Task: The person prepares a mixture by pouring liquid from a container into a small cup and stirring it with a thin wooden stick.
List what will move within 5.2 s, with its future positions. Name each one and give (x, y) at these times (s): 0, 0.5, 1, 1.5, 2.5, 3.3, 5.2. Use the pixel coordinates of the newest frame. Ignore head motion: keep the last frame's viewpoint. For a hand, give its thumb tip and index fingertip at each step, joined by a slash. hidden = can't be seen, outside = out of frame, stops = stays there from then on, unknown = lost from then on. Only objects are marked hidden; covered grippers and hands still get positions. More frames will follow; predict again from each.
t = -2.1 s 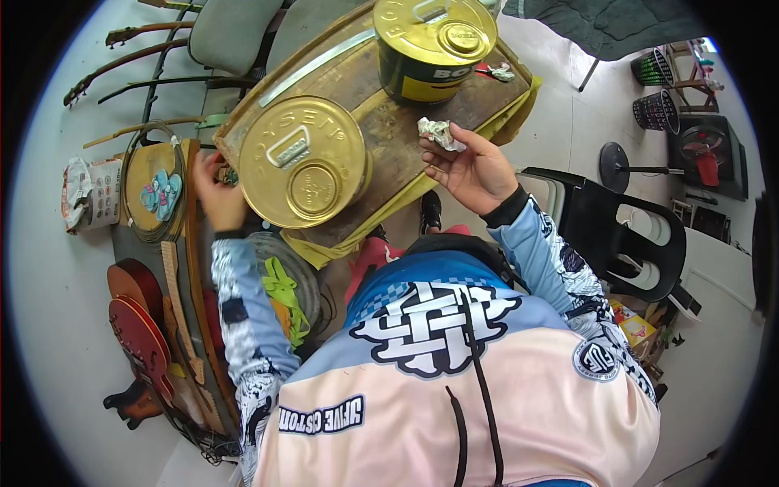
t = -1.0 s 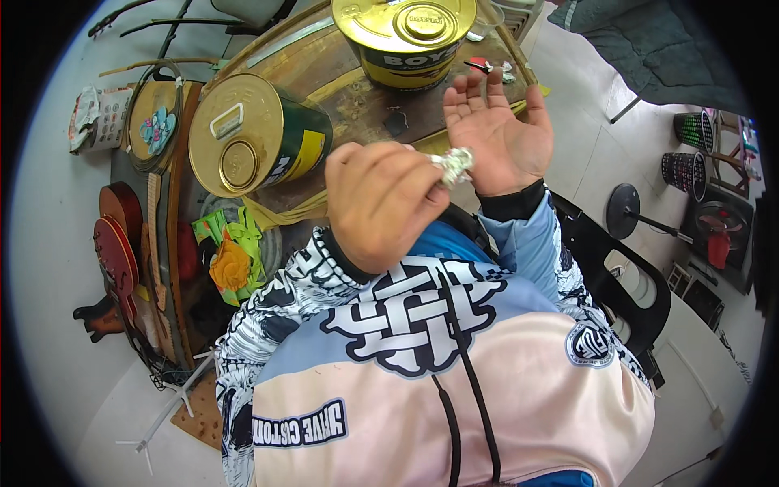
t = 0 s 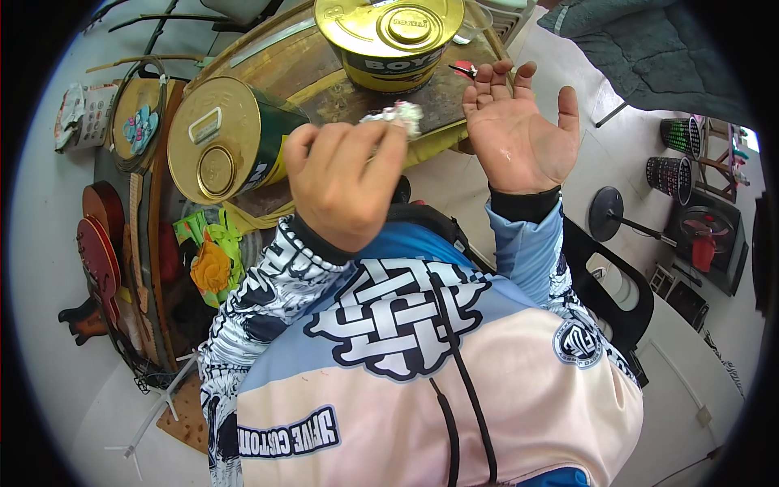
crumpled stained tissue: (399, 118) (328, 126) stops
left hand: (387, 150)/(399, 132) (334, 160)/(331, 139) (329, 199)/(325, 188) (354, 184)/(346, 153) (356, 169)/(362, 142) (408, 313)/(433, 317) outside
right hand: (571, 91)/(527, 66) (523, 116)/(502, 106) (517, 127)/(505, 119) (530, 115)/(524, 111) (537, 153)/(536, 153) (388, 411)/(393, 407) outside

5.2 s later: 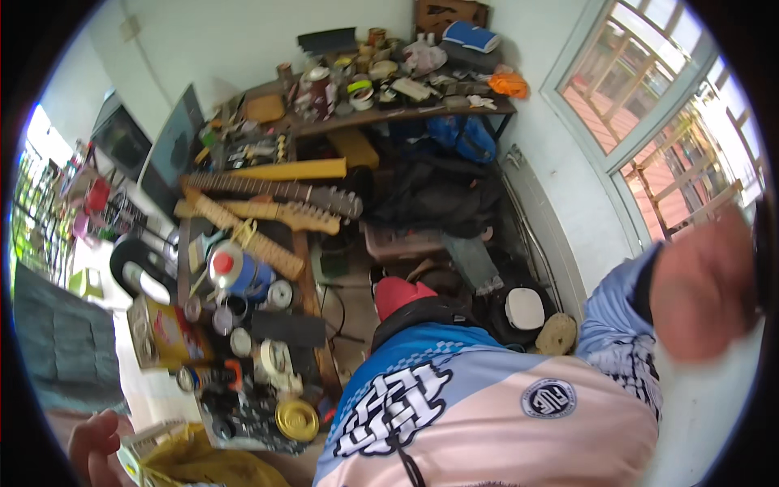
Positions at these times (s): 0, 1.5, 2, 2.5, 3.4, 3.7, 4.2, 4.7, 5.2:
clean white tissue: hidden (524, 90) (500, 87) (134, 195) outside outside outside outside (131, 486)
right hand: (722, 239)/(724, 208) (523, 108)/(529, 114) (514, 92)/(511, 90) (190, 218)/(166, 242) (96, 391)/(102, 395) outside outside (134, 485)/outside outside/(146, 486)

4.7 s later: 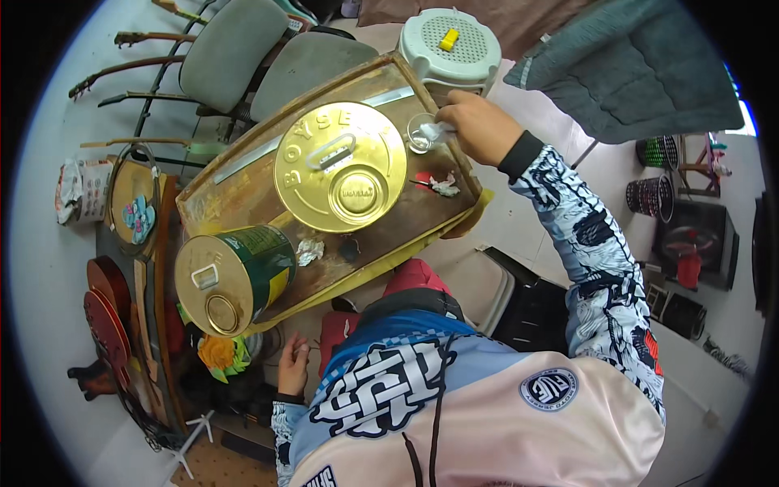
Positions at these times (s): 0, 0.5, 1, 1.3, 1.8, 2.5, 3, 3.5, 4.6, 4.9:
clean white tissue: (433, 131) (461, 126) (492, 121) (447, 250) (365, 368) (449, 373) (443, 377) (455, 379) (419, 309) (402, 285)
left hand: (305, 347)/(296, 332) (308, 359)/(299, 347) (335, 328)/(325, 303) (429, 284)/(422, 222) (342, 373)/(362, 372) (414, 377)/(461, 384) (412, 385)/(450, 391) (417, 382)/(447, 399) (405, 320)/(431, 306) (382, 292)/(399, 269)
right hand: (456, 125)/(441, 119) (429, 132)/(433, 134) (493, 136)/(488, 118) (457, 276)/(437, 241) (550, 343)/(515, 301) (604, 304)/(591, 247) (607, 302)/(605, 269) (599, 299)/(591, 266) (590, 292)/(579, 238) (441, 298)/(449, 257)

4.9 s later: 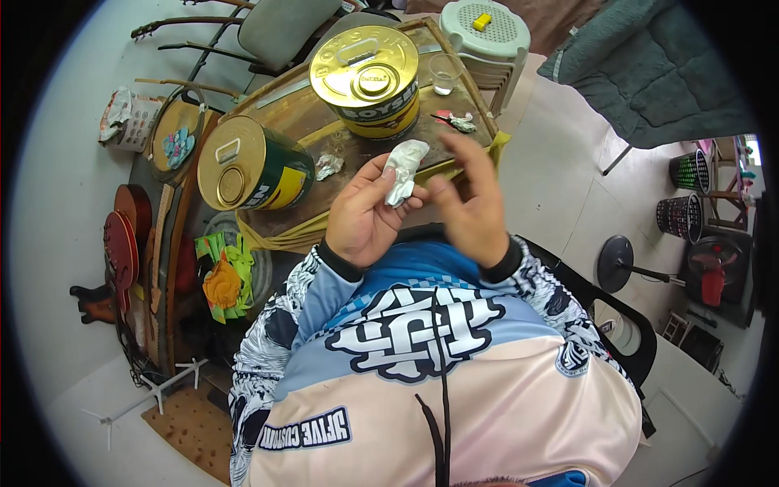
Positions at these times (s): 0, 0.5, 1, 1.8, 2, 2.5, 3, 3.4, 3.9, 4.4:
clean white tissue: (404, 168) (473, 137) (486, 143) (395, 190) (320, 181) hidden hidden hidden (242, 193) (255, 144)
left hand: (384, 169)/(404, 154) (360, 148)/(444, 145) (399, 170)/(447, 170) (334, 232)/(355, 222) (306, 265)/(310, 250) (245, 274)/(251, 264) (241, 259)/(249, 253) (238, 259)/(245, 250) (239, 258)/(246, 250) (237, 265)/(244, 257)
right hand: (439, 173)/(448, 134) (489, 138)/(490, 117) (491, 157)/(484, 130) (398, 184)/(382, 174) (331, 172)/(313, 164) (284, 184)/(275, 185) (279, 179)/(280, 173) (277, 188)/(270, 183) (240, 193)/(239, 187) (250, 144)/(251, 135)

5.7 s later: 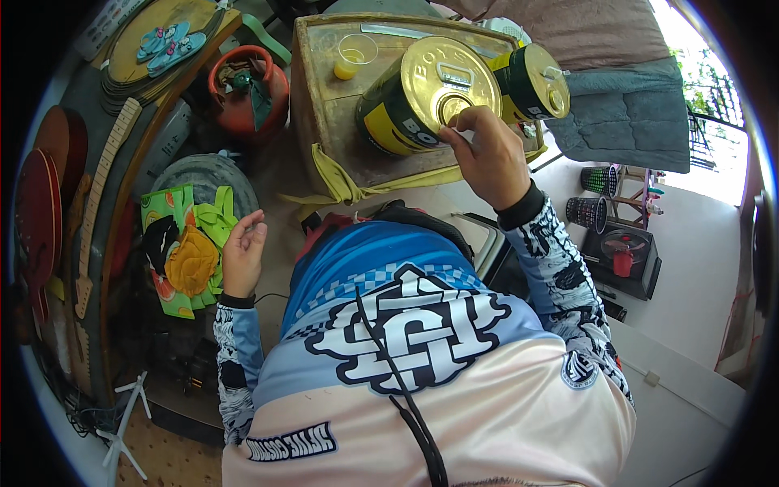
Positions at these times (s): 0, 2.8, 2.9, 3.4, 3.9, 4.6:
left hand: (260, 226)/(259, 214) (242, 236)/(238, 223) (234, 230)/(232, 217) (231, 223)/(229, 209) (229, 224)/(229, 211) (254, 248)/(248, 246)
right hand: (445, 134)/(459, 125) (463, 97)/(471, 86) (464, 91)/(474, 82) (435, 123)/(443, 117) (448, 132)/(458, 122) (460, 149)/(469, 147)

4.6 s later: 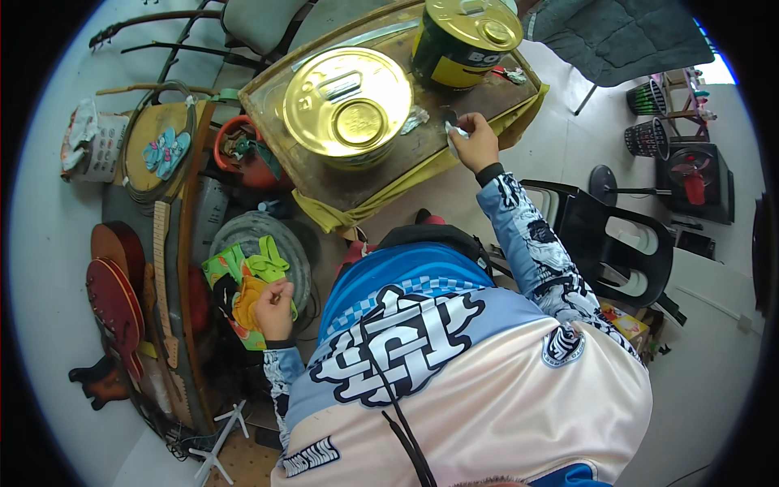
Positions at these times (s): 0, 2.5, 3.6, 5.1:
clean white tissue: (455, 131) hidden (370, 113) hidden
left hand: (288, 285)/(286, 285) (77, 394)/(41, 356) (292, 170)/(278, 154) (644, 107)/(641, 109)

